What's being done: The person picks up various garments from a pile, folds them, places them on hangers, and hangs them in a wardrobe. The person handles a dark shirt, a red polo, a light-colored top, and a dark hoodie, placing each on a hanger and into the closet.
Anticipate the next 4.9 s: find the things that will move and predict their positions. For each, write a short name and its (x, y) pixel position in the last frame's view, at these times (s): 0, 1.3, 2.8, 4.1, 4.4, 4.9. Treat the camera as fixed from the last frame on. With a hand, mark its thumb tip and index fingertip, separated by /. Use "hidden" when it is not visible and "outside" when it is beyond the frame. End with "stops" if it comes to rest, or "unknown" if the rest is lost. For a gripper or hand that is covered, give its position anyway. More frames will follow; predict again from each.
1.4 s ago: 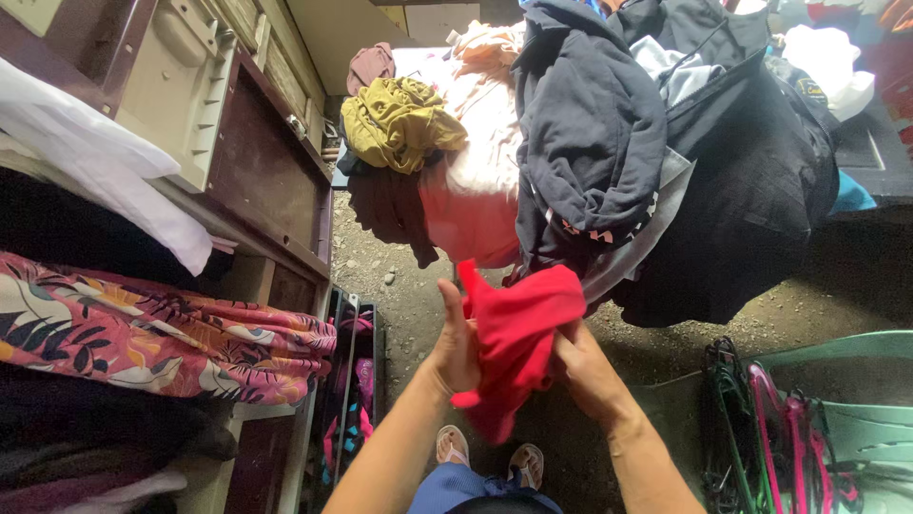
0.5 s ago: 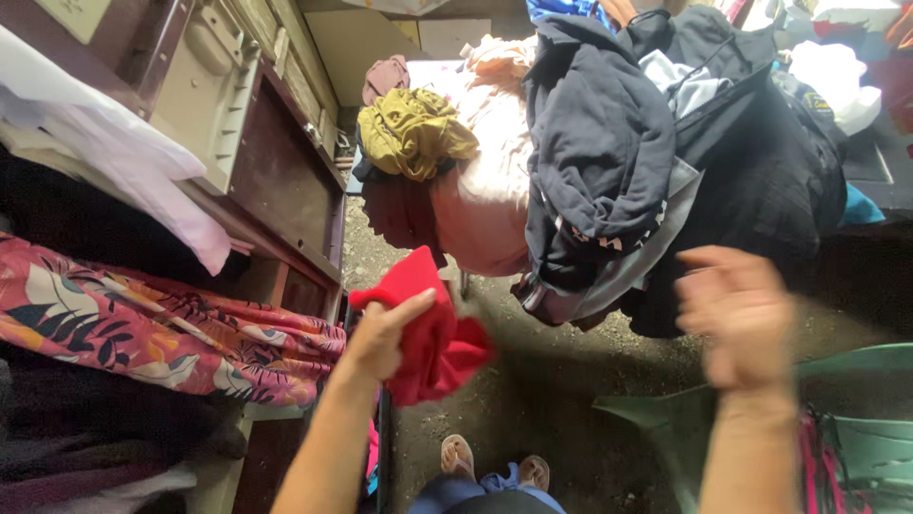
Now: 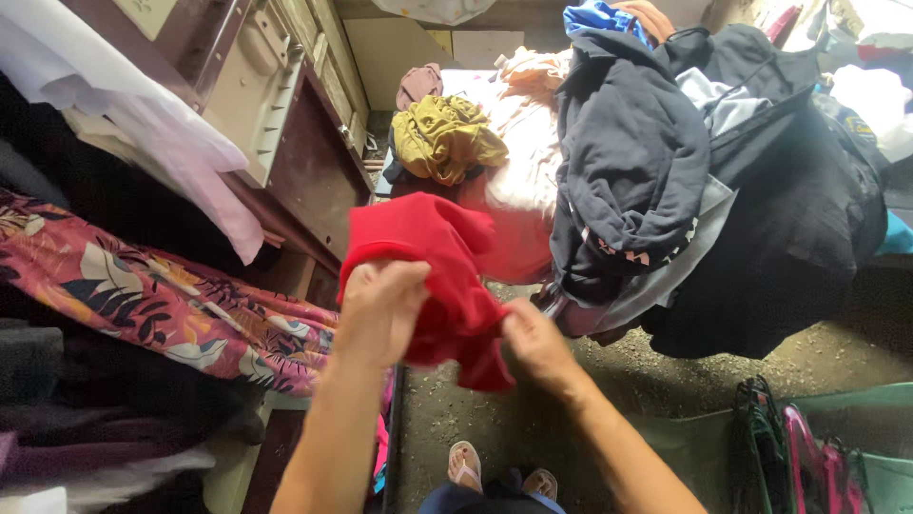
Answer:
red polo shirt: (435, 278) (563, 328) (538, 331) (574, 365) (548, 347) (549, 322)
left hand: (421, 257)/(425, 262) (513, 351)/(527, 343) (429, 291)/(443, 289) (509, 334)/(512, 341) (486, 279)/(498, 267) (476, 278)/(471, 260)
right hand: (507, 318)/(498, 318) (643, 239)/(625, 241) (657, 290)/(664, 268) (676, 303)/(651, 294) (658, 315)/(647, 317) (647, 293)/(634, 275)

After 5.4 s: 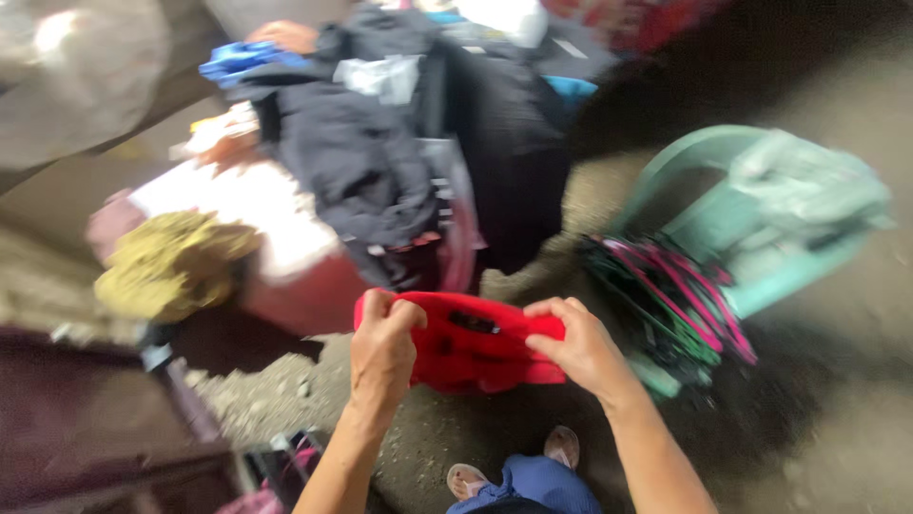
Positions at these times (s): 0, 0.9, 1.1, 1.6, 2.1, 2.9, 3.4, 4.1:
red polo shirt: (471, 346) (695, 299) (686, 283) (659, 299) (604, 281) (367, 423) (243, 497) (127, 442)
black plastic hanger: hidden hidden hidden (705, 304) (659, 268) (337, 368) (188, 494) (45, 440)
left hand: (409, 318)/(418, 317) (668, 271)/(686, 257) (663, 249)/(680, 235) (627, 272)/(635, 251) (614, 272)/(631, 240) (288, 399)/(264, 426) outside (38, 449)/(13, 460)
right hand: (529, 335)/(525, 313) (696, 344)/(724, 332) (687, 335)/(721, 320) (721, 370)/(754, 359) (708, 298)/(725, 258) (435, 295)/(417, 299) (298, 357)/(306, 363) (112, 342)/(59, 336)

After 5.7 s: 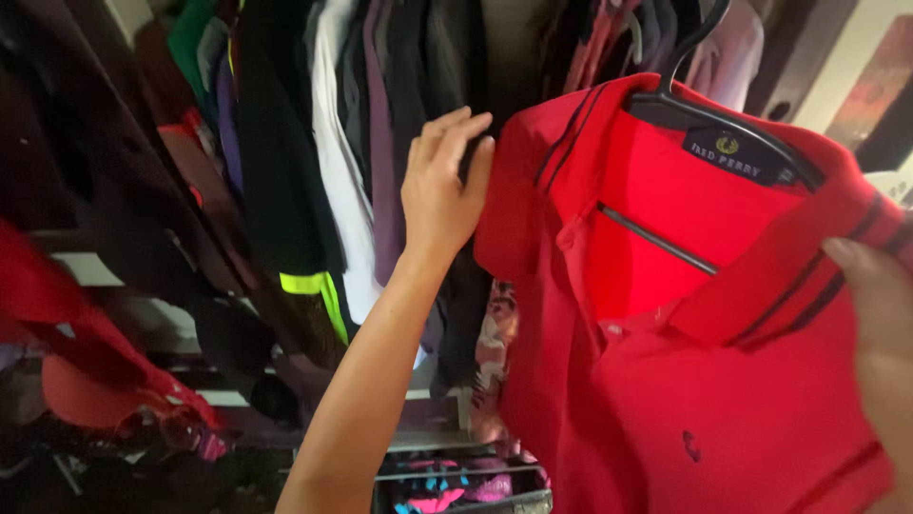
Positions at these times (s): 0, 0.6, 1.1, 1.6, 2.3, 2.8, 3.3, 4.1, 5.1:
red polo shirt: (685, 321) hidden hidden (611, 202) (582, 189) (521, 174) (521, 187) (523, 208) (282, 59)
black plastic hanger: (706, 121) hidden hidden (625, 60) (578, 39) (516, 22) (519, 44) (524, 75) hidden
left hand: (488, 140)/(484, 113) (441, 24)/outside outside outside outside (375, 51)/(356, 27) (375, 7)/(344, 8) outside (277, 16)/(273, 6)

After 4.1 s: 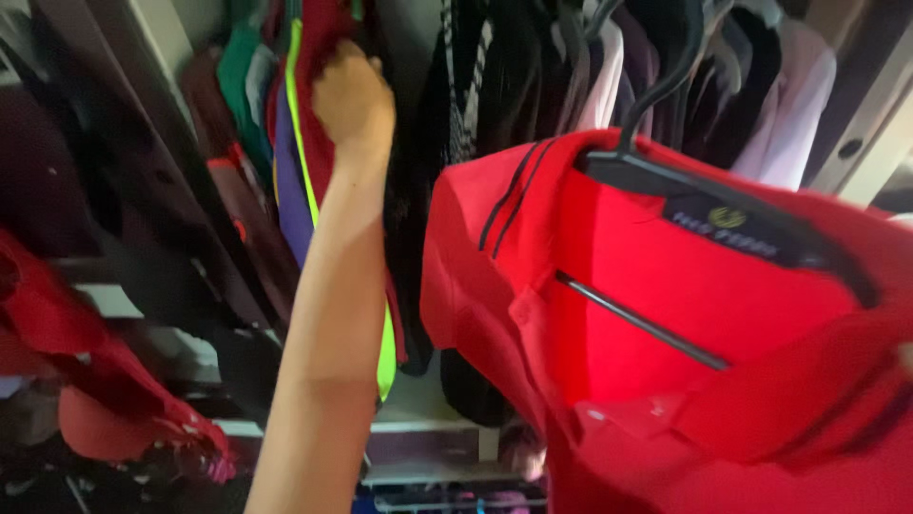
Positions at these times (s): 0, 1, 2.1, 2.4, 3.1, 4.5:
red polo shirt: (671, 343) (401, 167) (430, 337) stops
left hand: (381, 62)/(356, 59) (354, 98)/(343, 84) outside outside outside outside
right hand: (823, 308)/(824, 294) outside outside/(662, 512) outside outside outside

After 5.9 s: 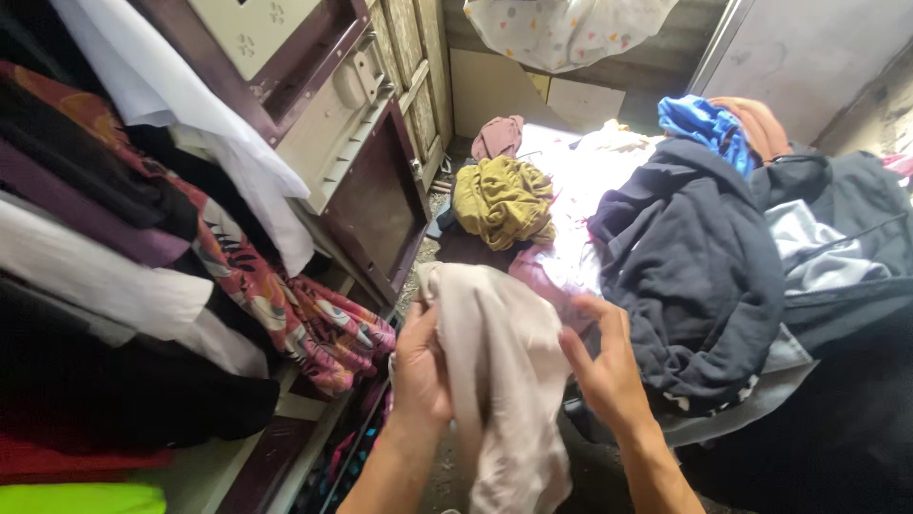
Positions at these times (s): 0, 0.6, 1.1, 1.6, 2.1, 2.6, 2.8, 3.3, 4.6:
pale pink top: (502, 378) (489, 372) (501, 433) (473, 491) (450, 471) (493, 451) (527, 462) (560, 447) (496, 455)
left hand: (438, 304)/(442, 279) (416, 372)/(367, 308) (455, 468)/(449, 449) (468, 425)/(465, 412) (469, 446)/(460, 424) (455, 405)/(465, 364) (474, 393)/(480, 358) (540, 439)/(562, 420) (447, 388)/(438, 372)
right hand: (556, 346)/(576, 309) (551, 326)/(519, 328) (534, 363)/(500, 365) (486, 462)/(491, 410) (487, 476)/(483, 459) (513, 438)/(483, 419) (542, 448)/(520, 418) (569, 475)/(587, 410) (569, 445)/(527, 405)

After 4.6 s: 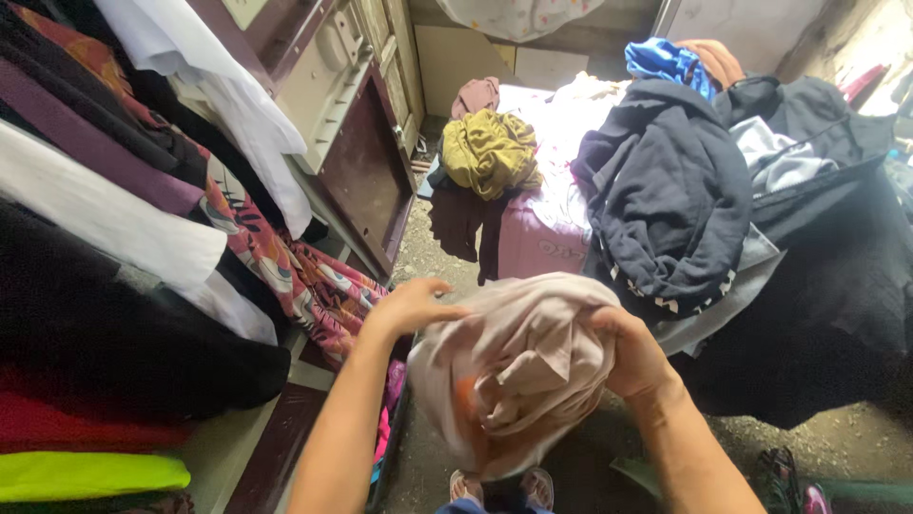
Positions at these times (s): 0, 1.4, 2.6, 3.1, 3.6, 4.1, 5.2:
pale pink top: (514, 368) (547, 329) (545, 361) (596, 396) (531, 354) (557, 354) (549, 368)
left hand: (464, 309)/(452, 301) (599, 343)/(598, 278) (508, 341)/(483, 325) (606, 325)/(624, 248) (492, 275)/(500, 268) (453, 327)/(452, 309) (535, 362)/(520, 350)
right hand: (589, 321)/(547, 297) (611, 316)/(606, 303) (593, 303)/(596, 304) (616, 339)/(611, 321) (591, 391)/(594, 374) (647, 371)/(664, 361) (591, 340)/(578, 332)

